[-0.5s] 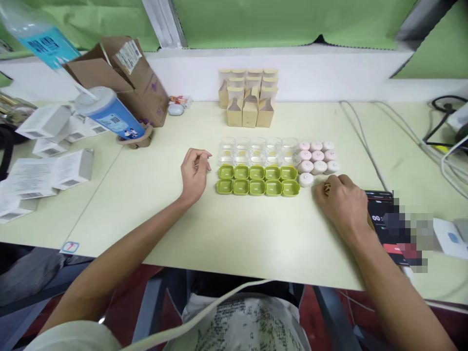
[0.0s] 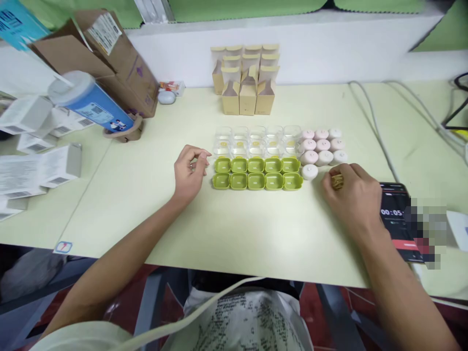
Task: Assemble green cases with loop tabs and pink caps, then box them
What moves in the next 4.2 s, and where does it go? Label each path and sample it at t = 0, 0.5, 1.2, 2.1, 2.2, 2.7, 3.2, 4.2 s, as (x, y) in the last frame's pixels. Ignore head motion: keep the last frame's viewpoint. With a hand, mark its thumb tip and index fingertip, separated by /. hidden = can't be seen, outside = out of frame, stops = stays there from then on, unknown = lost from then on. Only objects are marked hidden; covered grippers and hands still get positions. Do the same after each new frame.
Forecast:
bunch of yellow-green loop tabs: (337, 180) (325, 189) (328, 191) (328, 191) (328, 191) (328, 191) (328, 191) hidden
left hand: (209, 152)/(211, 158) (213, 161)/(215, 162) (209, 160)/(213, 161) (212, 163)/(216, 163) (211, 163)/(216, 163) (212, 163)/(216, 163) (211, 163)/(216, 163) (216, 167)/(219, 164)
right hand: (329, 175)/(328, 174) (339, 168)/(332, 175) (331, 173)/(329, 172) (318, 178)/(318, 168) (317, 179)/(312, 166) (316, 177)/(314, 169) (315, 176)/(313, 169) (313, 182)/(312, 184)

